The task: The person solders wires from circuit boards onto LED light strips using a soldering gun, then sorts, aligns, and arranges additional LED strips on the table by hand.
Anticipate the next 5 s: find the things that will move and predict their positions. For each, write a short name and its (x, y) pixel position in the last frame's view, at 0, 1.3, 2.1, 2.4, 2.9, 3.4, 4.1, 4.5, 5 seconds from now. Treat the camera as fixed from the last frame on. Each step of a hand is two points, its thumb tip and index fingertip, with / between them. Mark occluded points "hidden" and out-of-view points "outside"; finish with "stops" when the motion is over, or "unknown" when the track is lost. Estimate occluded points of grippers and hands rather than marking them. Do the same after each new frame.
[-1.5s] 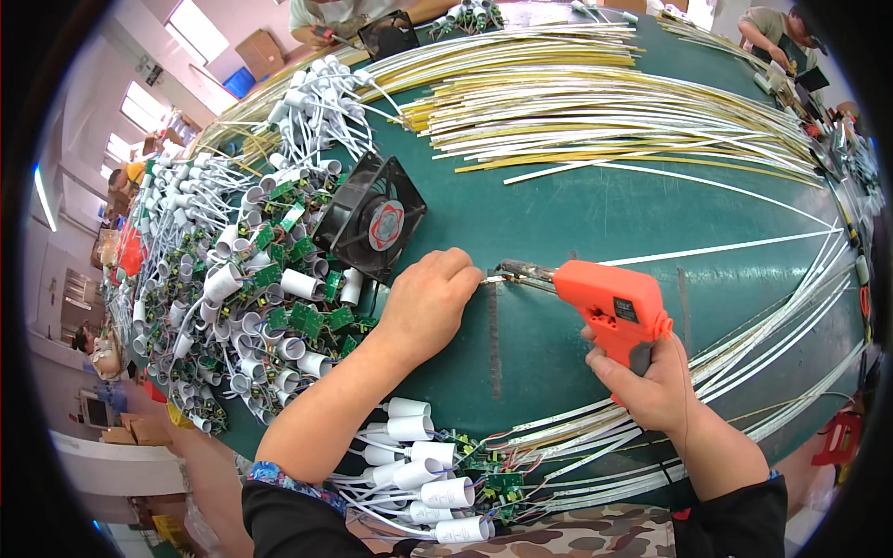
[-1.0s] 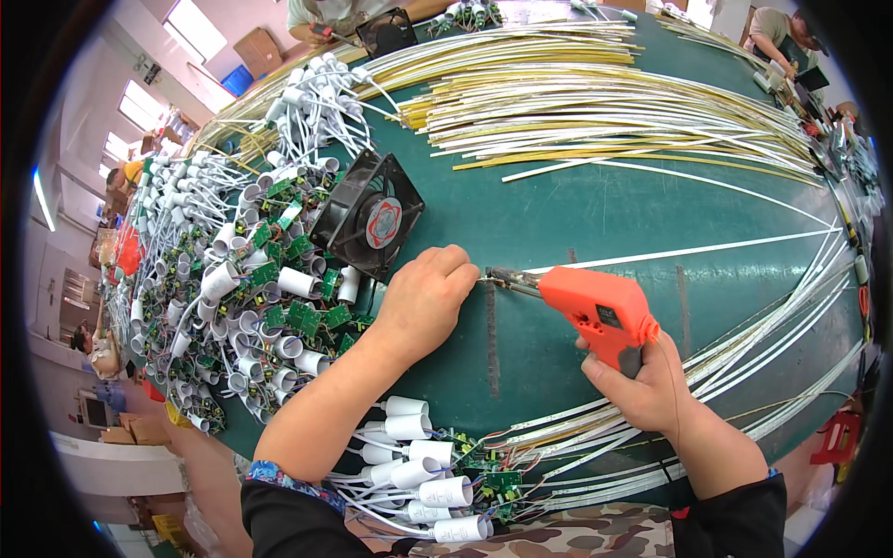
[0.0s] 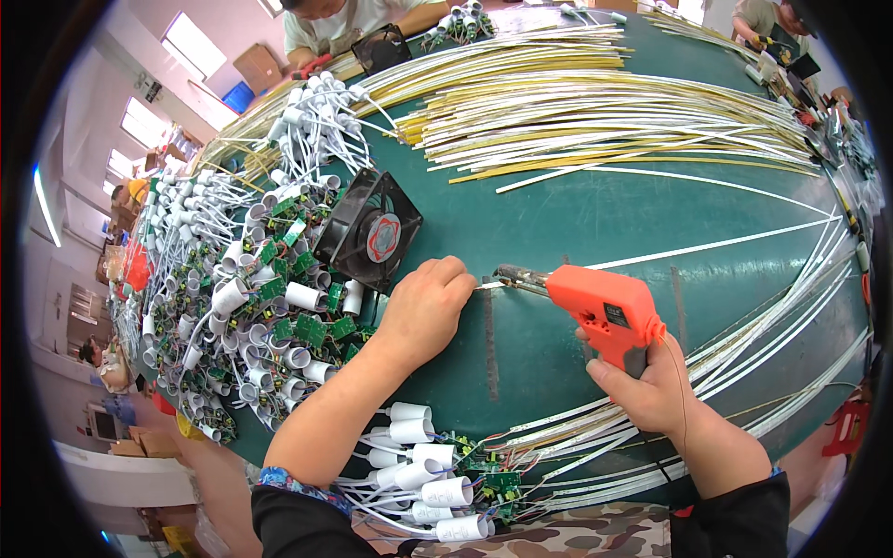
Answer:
orange soldering gun: (606, 306) (606, 304) (585, 305) (605, 301) (608, 301) (606, 303) (612, 298) (604, 304) (587, 310)
right hand: (596, 370)/(596, 323) (596, 368)/(597, 319) (582, 367)/(587, 311) (593, 366)/(594, 321) (599, 363)/(601, 313) (596, 365)/(603, 306) (600, 363)/(605, 311) (595, 365)/(599, 309) (583, 371)/(589, 312)

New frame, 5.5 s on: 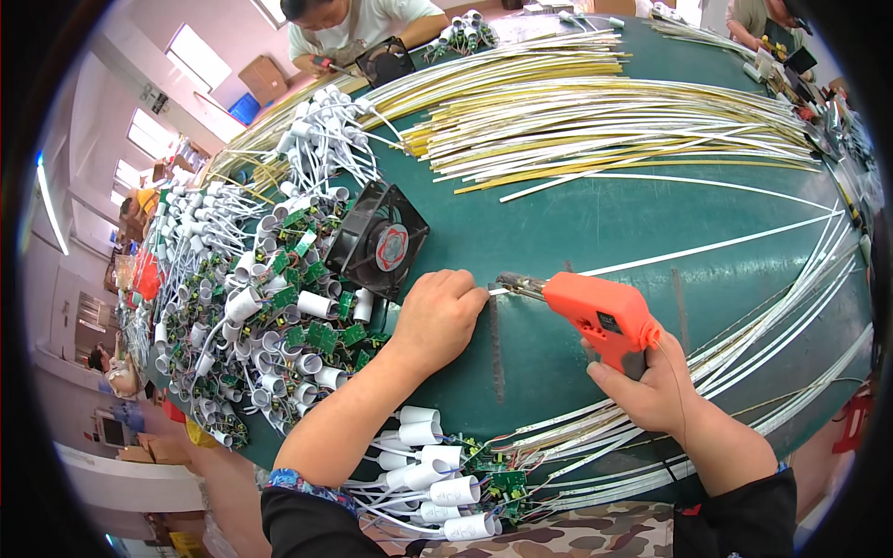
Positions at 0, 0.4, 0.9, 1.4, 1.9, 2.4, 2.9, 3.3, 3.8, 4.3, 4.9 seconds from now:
orange soldering gun: (601, 312) (587, 321) (613, 308) (713, 306) (734, 300) (672, 343) (530, 381) (528, 386) (674, 354) (807, 312) (803, 310)
white LED strip with wires: (684, 252) (686, 251) (687, 252) (700, 249) (730, 250) (817, 339) (719, 329) hidden hidden hidden hidden
green circuit board with white socket: hidden hidden (395, 318) (393, 317) (428, 356) hidden hidden hidden hidden hidden hidden
bundle of wired LED strips: (730, 352) (730, 352) (730, 352) (730, 352) (730, 352) (730, 352) (746, 328) (765, 395) (774, 409) stops
left hand: (473, 305)/(481, 296) (473, 305)/(482, 296) (472, 305)/(483, 296) (470, 303)/(479, 297) (450, 329)/(460, 315) (529, 505)/(543, 451) (505, 487)/(527, 442) (510, 502)/(531, 446) (624, 482)/(609, 434) (396, 241)/(391, 202) (512, 195)/(513, 178)
right hand: (595, 375)/(597, 320) (586, 377)/(587, 318) (604, 375)/(607, 313) (686, 368)/(693, 308) (708, 361)/(715, 303) (639, 426)/(647, 330) (740, 288)/(753, 265) (806, 355)/(813, 358) (670, 452)/(677, 375) (778, 348)/(768, 299) (776, 343)/(771, 299)

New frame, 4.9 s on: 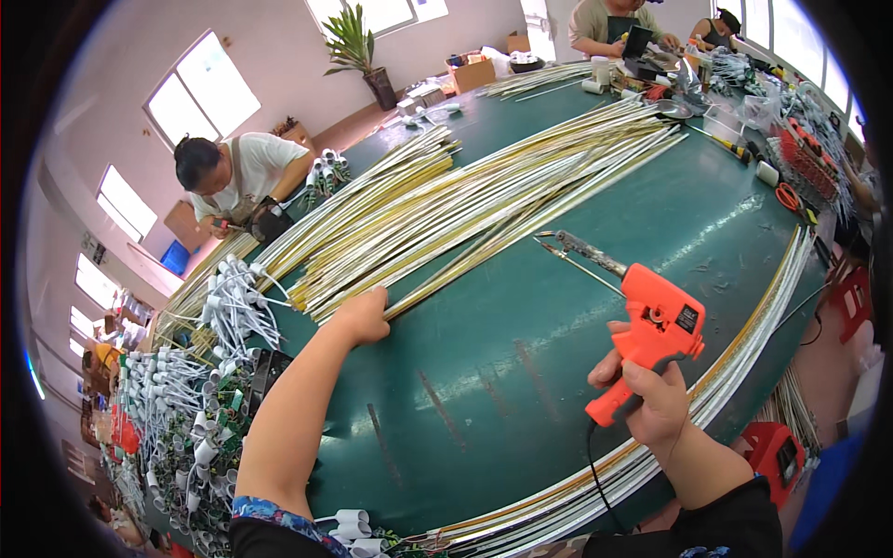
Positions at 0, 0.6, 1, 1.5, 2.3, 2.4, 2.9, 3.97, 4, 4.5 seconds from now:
orange soldering gun: (657, 318) (660, 313) (655, 311) (686, 296) (723, 287) (733, 287) (755, 285) (752, 283) stops
bunch of white and yellow LED strips: (537, 216) (542, 206) (550, 207) (543, 226) (528, 209) (548, 231) (540, 238) (565, 271) (564, 265) (565, 257)
left hand: (377, 323)/(376, 306) (378, 309)/(382, 295) (382, 306)/(380, 297) (400, 340)/(389, 323) (390, 329)/(388, 330) (388, 333)/(386, 336) (372, 358)/(364, 355) (411, 388)/(410, 382) (406, 378)/(407, 368) (400, 340)/(408, 319)
right hand: (627, 369)/(615, 326) (630, 363)/(619, 322) (629, 357)/(615, 320) (656, 341)/(645, 302) (693, 330)/(680, 287) (704, 326)/(690, 282) (730, 318)/(717, 277) (728, 315)/(714, 273) stops

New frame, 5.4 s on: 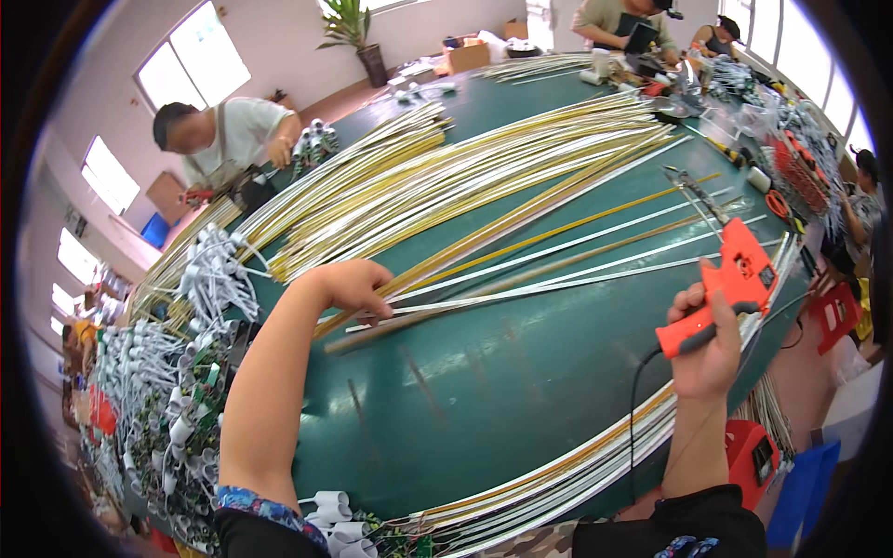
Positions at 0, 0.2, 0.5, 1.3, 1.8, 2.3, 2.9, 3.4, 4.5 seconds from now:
bunch of white and yellow LED strips: (530, 244) (516, 221) hidden hidden hidden hidden hidden hidden hidden
white LED strip with yellow back: hidden hidden hidden (560, 297) (560, 297) (560, 297) (539, 319) (505, 357) (546, 417)
white LED strip with yellow back: hidden hidden hidden (548, 261) (501, 282) stops
yellow-backed LED strip: (572, 226) (517, 238) stops
left hand: (389, 319)/(388, 309) (378, 306)/(374, 286) (372, 326)/(364, 308) (365, 364)/(361, 362) (368, 312)/(366, 305) (371, 263)/(372, 261) (379, 407)/(384, 407) (353, 442)/(356, 442) (340, 402)/(334, 393)

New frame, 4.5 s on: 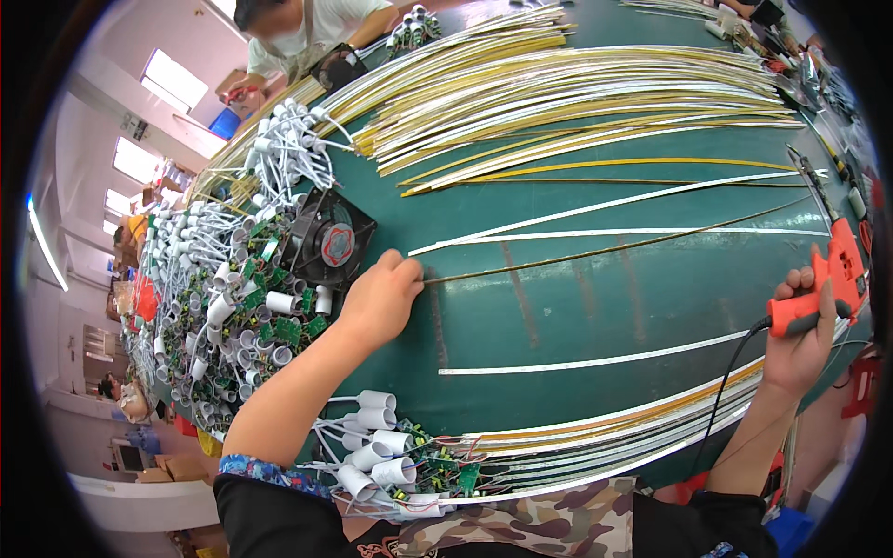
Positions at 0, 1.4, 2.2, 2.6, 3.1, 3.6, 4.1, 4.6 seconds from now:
white LED strip with yellow back: (628, 246) (628, 346) stops
white LED strip with yellow back: (614, 202) (614, 202) (620, 197) (638, 185) (620, 186) stops
white LED strip with yellow back: (635, 232) (635, 232) (635, 232) (635, 232) (631, 216) (627, 327) (627, 340) (625, 338)
left hand: (416, 288)/(411, 277) (441, 365)/(438, 361) (419, 249)/(415, 245) (442, 222)/(433, 219) (437, 245)/(434, 241) (448, 357)/(438, 354) (449, 334)/(426, 322) (418, 230)/(423, 224)

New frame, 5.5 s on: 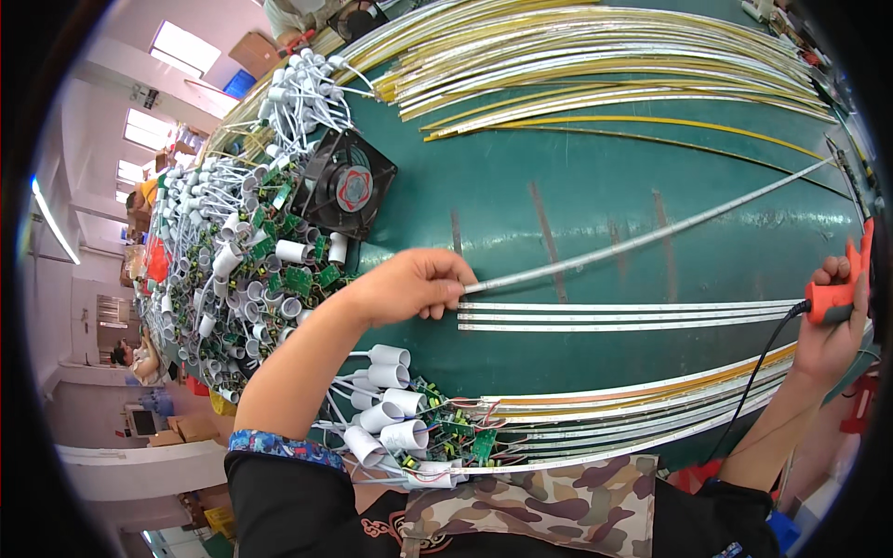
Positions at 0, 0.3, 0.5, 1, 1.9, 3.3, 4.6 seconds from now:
white LED strip with yellow back: (663, 232) (664, 278) (665, 262) (653, 301) (661, 301) stops
white LED strip with yellow back: (677, 142) (677, 142) (677, 142) (677, 142) (702, 172) (690, 215) (657, 286)
yellow-backed LED strip: (667, 121) (667, 121) (667, 121) (667, 121) (685, 152) (661, 166) (649, 173)
left hand: (460, 291)/(470, 290) (457, 290)/(469, 287) (448, 281)/(459, 280) (468, 300)/(462, 290) (491, 191)/(508, 179) (442, 247)/(439, 251) (425, 209)/(429, 204)

